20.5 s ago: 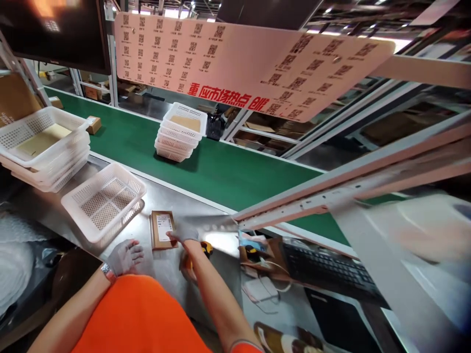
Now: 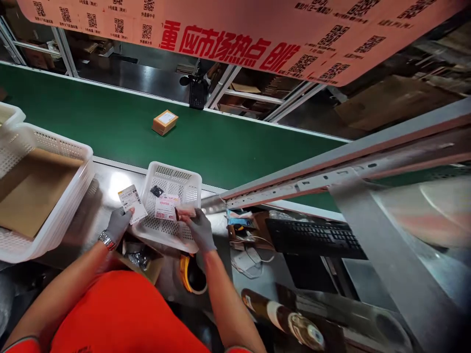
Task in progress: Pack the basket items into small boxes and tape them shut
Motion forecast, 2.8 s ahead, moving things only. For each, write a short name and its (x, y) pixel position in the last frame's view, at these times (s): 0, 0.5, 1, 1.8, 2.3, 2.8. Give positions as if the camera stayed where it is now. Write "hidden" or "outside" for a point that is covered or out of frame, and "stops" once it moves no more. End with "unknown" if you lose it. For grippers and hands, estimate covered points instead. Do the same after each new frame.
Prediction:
small open cardboard box: (141, 260) (141, 260) (141, 260) (123, 268) (123, 266) (120, 261)
white printed order slip: (132, 204) (140, 207) (147, 209) (148, 213) stops
small black packet: (157, 191) (159, 211) (161, 235) hidden hidden hidden
pink printed packet: (167, 207) (167, 207) (167, 207) (172, 211) (174, 213) (126, 253)

